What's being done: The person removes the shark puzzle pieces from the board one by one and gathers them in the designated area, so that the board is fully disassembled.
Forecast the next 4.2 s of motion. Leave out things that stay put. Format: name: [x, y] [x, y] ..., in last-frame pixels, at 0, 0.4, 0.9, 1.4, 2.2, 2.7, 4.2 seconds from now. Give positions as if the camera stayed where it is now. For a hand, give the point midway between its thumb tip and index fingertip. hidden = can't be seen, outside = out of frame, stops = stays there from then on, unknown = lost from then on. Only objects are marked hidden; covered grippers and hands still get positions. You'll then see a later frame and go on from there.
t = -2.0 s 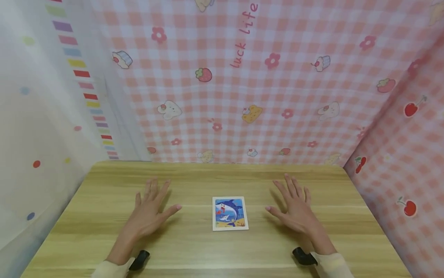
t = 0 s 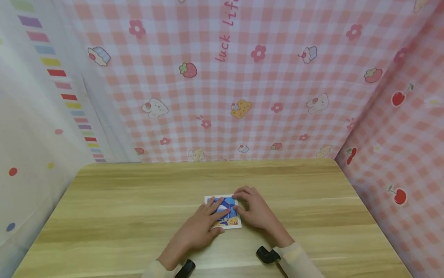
light blue corner puzzle piece: [230, 201] [230, 201] [231, 200] [242, 196] [270, 188] [284, 189] [287, 194]
right hand: [232, 200] [230, 199] [232, 198] [240, 192] [267, 183] [282, 183] [281, 184]

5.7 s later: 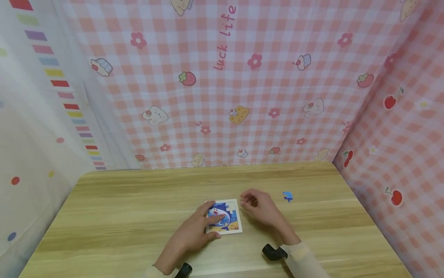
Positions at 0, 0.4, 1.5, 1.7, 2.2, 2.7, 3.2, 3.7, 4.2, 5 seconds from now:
dark blue shark-back puzzle piece: [222, 206] [222, 206] [222, 206] [222, 206] [234, 201] [255, 195] [270, 193] [275, 195] stops
right hand: [239, 198] [229, 202] [225, 202] [224, 201] [237, 197] [257, 192] [273, 189] [276, 190] [276, 191] [271, 186]

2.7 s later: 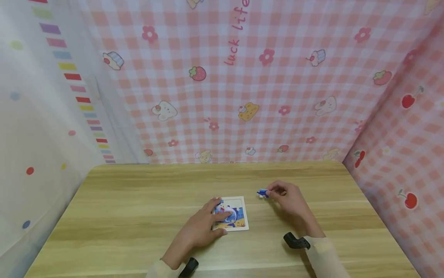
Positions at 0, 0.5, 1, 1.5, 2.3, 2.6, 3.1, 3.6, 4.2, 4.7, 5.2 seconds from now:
dark blue shark-back puzzle piece: [262, 193] [278, 192] [282, 194] stops
blue and white shark-nose puzzle piece: [221, 205] [221, 205] [221, 205] [221, 205] [221, 205] [221, 205] [221, 205] [221, 205] [221, 205] [221, 203] [238, 198]
right hand: [264, 190] [280, 188] [283, 189] [283, 190] [278, 185] [265, 187] [240, 194] [225, 202] [221, 204] [223, 198] [238, 193]

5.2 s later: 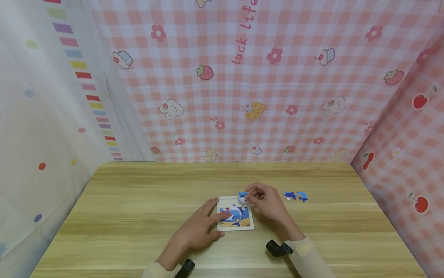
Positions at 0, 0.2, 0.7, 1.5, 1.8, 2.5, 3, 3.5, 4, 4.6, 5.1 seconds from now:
blue and white shark-nose puzzle piece: [243, 197] [249, 195] [265, 195] [278, 194] stops
right hand: [243, 192] [249, 191] [264, 189] [277, 190] [277, 190] [277, 189] [272, 185] [255, 193] [243, 206] [242, 207] [246, 204]

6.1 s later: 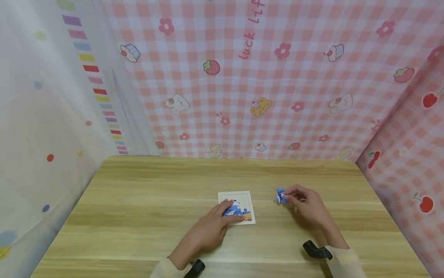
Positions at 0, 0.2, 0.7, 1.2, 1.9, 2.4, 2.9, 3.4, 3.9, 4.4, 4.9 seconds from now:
blue puzzle piece with navy stripe: [281, 198] [290, 199] [308, 205] stops
right hand: [281, 193] [290, 193] [306, 198] [306, 198] [307, 198] [292, 193] [264, 194] [242, 199] [237, 203] stops

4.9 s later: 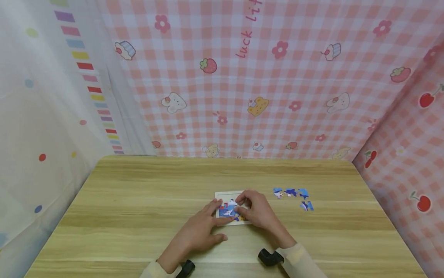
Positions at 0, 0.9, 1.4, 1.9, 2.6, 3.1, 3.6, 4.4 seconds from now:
white and blue shark-belly puzzle piece: [232, 207] [244, 204] [265, 200] [286, 200] [293, 203] stops
right hand: [234, 203] [243, 199] [264, 194] [284, 194] [291, 198] [290, 199] [291, 196] [262, 196]

